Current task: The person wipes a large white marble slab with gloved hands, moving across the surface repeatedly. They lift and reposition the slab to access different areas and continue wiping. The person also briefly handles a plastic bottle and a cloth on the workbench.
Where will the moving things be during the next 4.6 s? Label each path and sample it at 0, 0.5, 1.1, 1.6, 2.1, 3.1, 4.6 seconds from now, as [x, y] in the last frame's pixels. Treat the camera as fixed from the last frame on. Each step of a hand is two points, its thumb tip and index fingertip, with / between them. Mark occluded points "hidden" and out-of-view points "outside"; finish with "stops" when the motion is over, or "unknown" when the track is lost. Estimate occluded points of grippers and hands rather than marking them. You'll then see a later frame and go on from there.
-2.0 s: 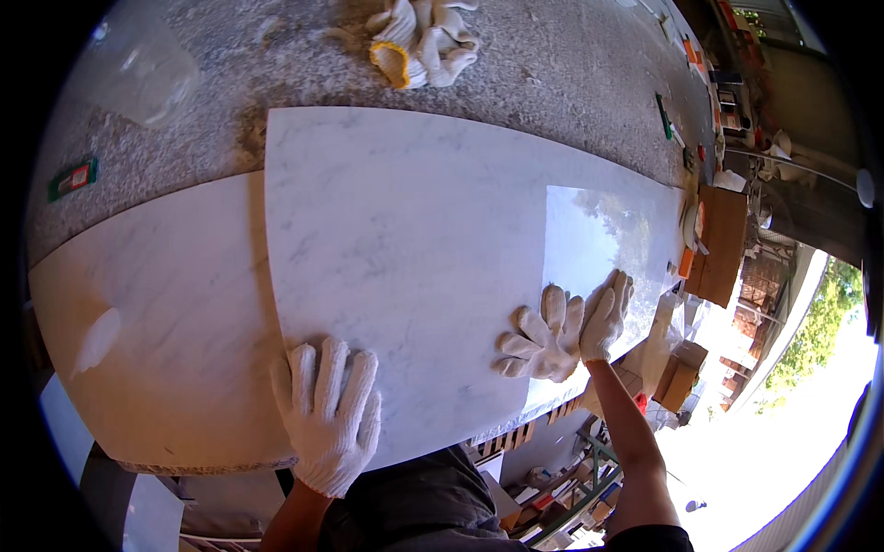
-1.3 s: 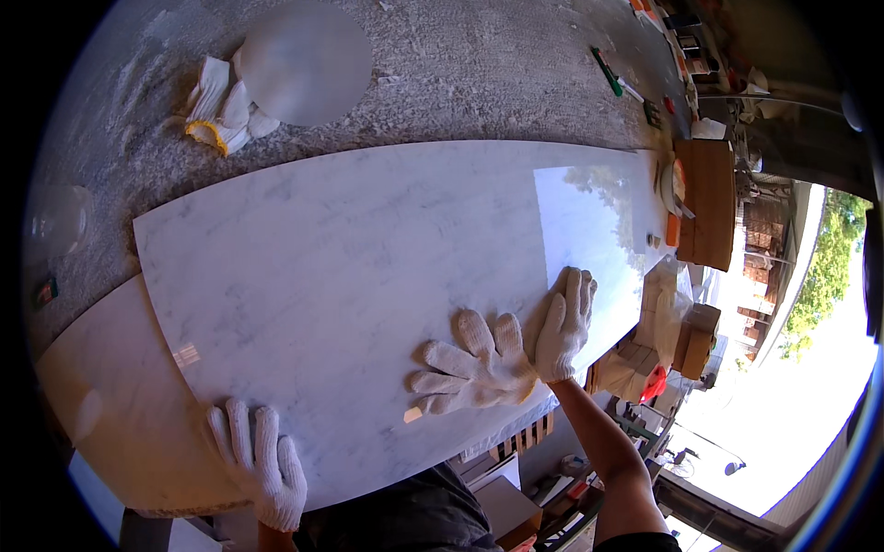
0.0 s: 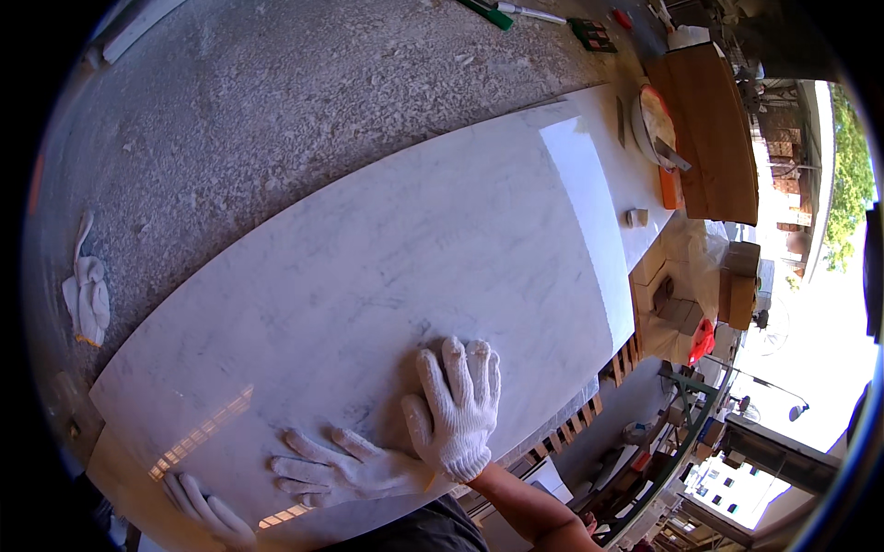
loose white knit glove with yellow cuff: [352, 471] [352, 471] [352, 471] [352, 471] [352, 471] [352, 471] [328, 383]
left hand: [216, 497]/[196, 480] [249, 366]/[214, 316] [275, 335]/[245, 274] [260, 327]/[240, 263] [257, 324]/[239, 259] [277, 287]/[275, 237] [252, 507]/[243, 495]
right hand: [412, 403]/[424, 359] [394, 417]/[398, 380] [399, 427]/[396, 386] [390, 422]/[393, 384] [393, 428]/[396, 389] [407, 401]/[414, 370] [374, 403]/[385, 369]

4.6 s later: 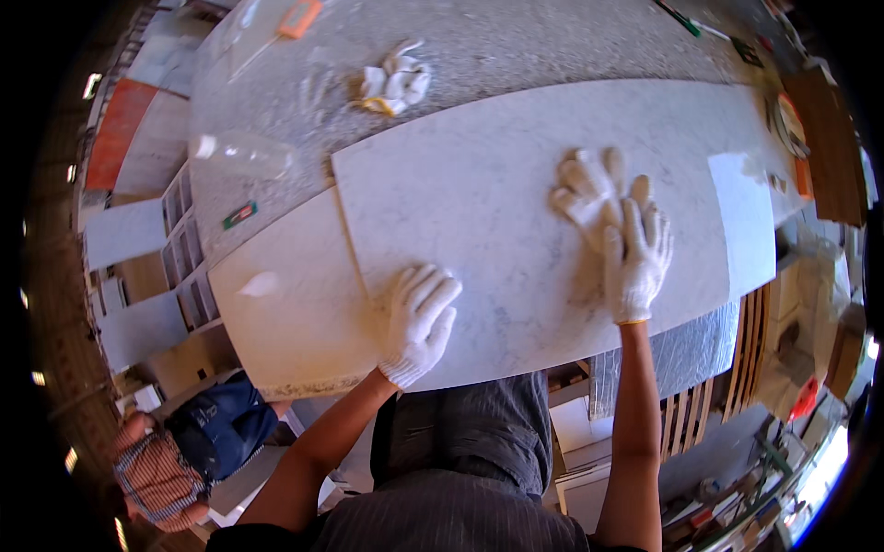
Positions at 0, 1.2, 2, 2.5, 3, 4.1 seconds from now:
loose white knit glove with yellow cuff: [594, 196] [482, 164] stops
clear plastic bottle with white cap: [246, 155] [246, 155] [278, 178] [430, 335] [580, 379] [387, 457]
left hand: [448, 308]/[454, 286] [351, 280]/[314, 265] [308, 167]/[271, 154] [455, 360]/[419, 302] [597, 384]/[576, 342] [416, 440]/[392, 413]
right hand: [611, 233]/[628, 206] [600, 275]/[614, 250] [599, 272]/[609, 252] [566, 305]/[575, 279] [631, 403]/[588, 354] [422, 427]/[396, 393]

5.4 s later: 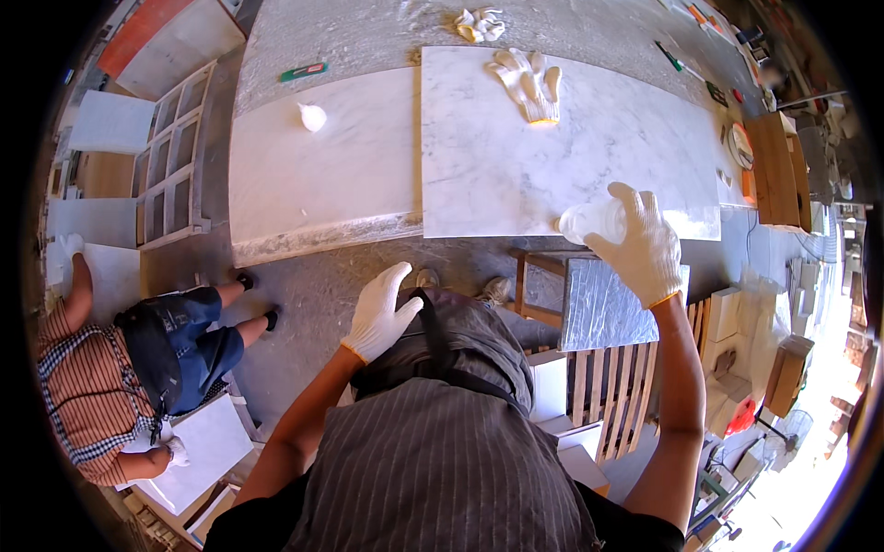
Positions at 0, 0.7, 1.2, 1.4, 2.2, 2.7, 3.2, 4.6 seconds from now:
clear plastic bottle with white cap: [597, 222] [680, 239] [714, 243] [717, 238] [742, 239] [745, 244] [741, 236] [581, 228]
left hand: [417, 303]/[405, 267] [461, 302]/[453, 262] [490, 299]/[484, 261] unknown
right hand: [597, 238]/[614, 190] [669, 247]/[690, 213] [706, 247]/[729, 222] [715, 242]/[736, 220] [746, 238]/[762, 230] [751, 240]/[765, 234] [747, 230]/[759, 224] [554, 249]/[577, 210]

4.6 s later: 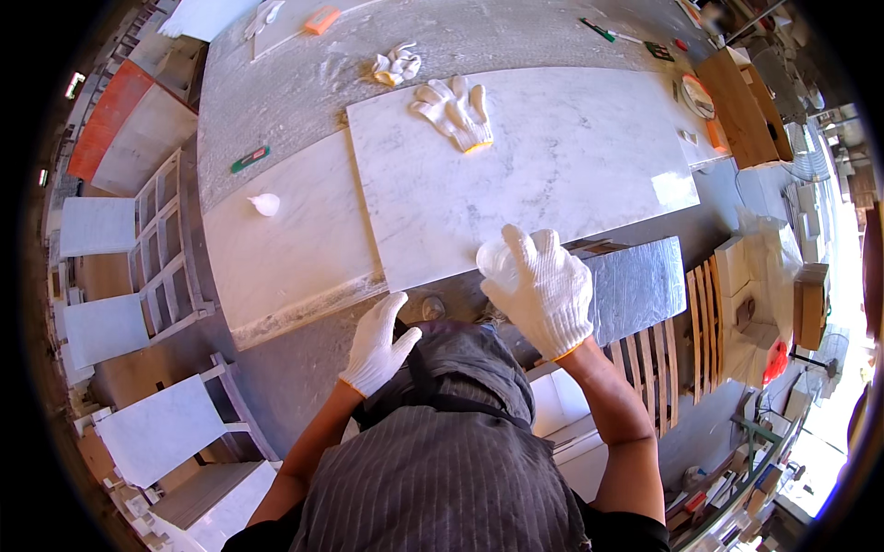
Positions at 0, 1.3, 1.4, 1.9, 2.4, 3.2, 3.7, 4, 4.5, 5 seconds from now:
loose white knit glove with yellow cuff: [456, 113] [447, 106] [451, 116] [606, 194] [433, 260] [431, 271] [438, 272] [569, 242] [579, 237] [604, 240]
clear plastic bottle with white cap: [503, 262] [289, 169] [296, 164] [304, 164] stops
left hand: [415, 335]/[401, 298] [329, 167]/[294, 172] [336, 168]/[295, 164] [403, 237]/[382, 200] [447, 187]/[448, 158] [445, 183]/[447, 159] [440, 186]/[442, 161] [450, 187]/[453, 161] [445, 186]/[448, 161] [443, 192]/[449, 164]
right hand: [501, 278]/[511, 235] [462, 130]/[468, 117] [467, 146]/[471, 138] [586, 220]/[594, 210] [402, 292]/[405, 280] [412, 286]/[426, 264] [430, 283]/[437, 267] [539, 253]/[542, 251] [554, 243]/[554, 242] [586, 242]/[589, 244]

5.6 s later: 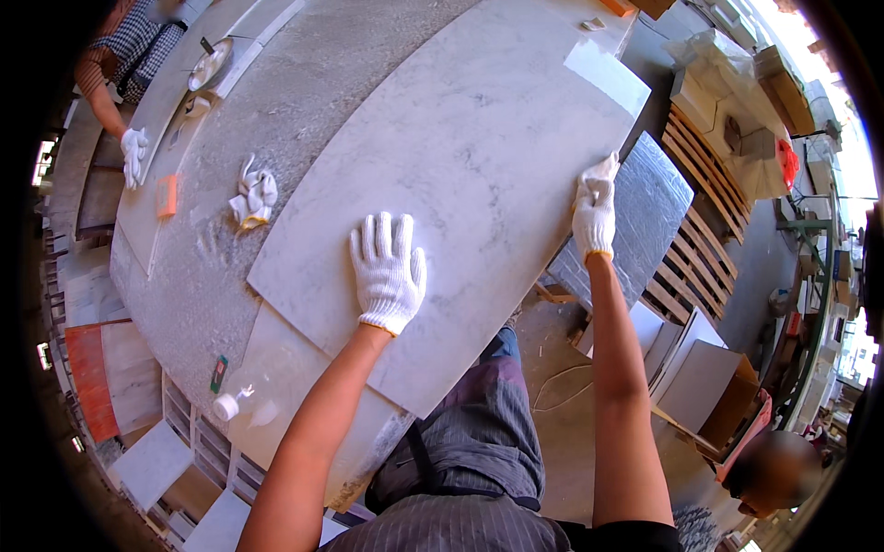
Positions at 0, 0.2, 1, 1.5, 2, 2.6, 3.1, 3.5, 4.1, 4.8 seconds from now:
loose white knit glove with yellow cuff: [599, 175] [627, 130] [637, 106] [648, 89] [641, 95] [645, 85] [644, 85] [625, 124] [629, 114] [647, 94]
left hand: [418, 252]/[403, 217] [458, 186]/[447, 152] unknown
right hand: [586, 190]/[587, 185] [613, 136]/[615, 137] [623, 114]/[624, 113] [635, 95]/[637, 95] [627, 102]/[631, 102] [629, 93]/[633, 91] [637, 87]/[644, 76] [611, 138]/[616, 133] [614, 119]/[617, 119] [635, 94]/[639, 97]

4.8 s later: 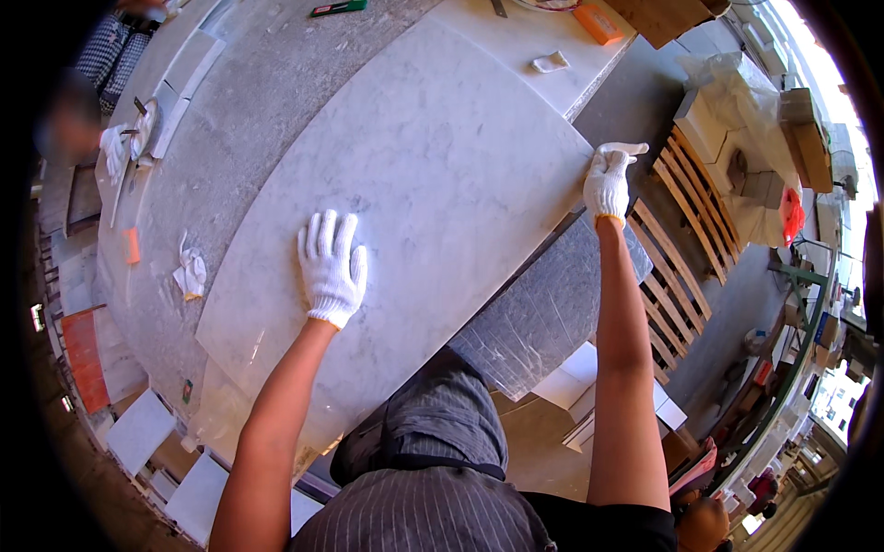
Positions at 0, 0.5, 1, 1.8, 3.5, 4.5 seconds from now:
loose white knit glove with yellow cuff: [617, 155] [575, 197] [441, 341] [616, 154] [578, 199] [488, 292]
right hand: [599, 154]/[608, 155] [551, 203]/[562, 199] [408, 357]/[415, 349] [594, 154]/[603, 158] [550, 202]/[558, 202] [466, 297]/[473, 290]

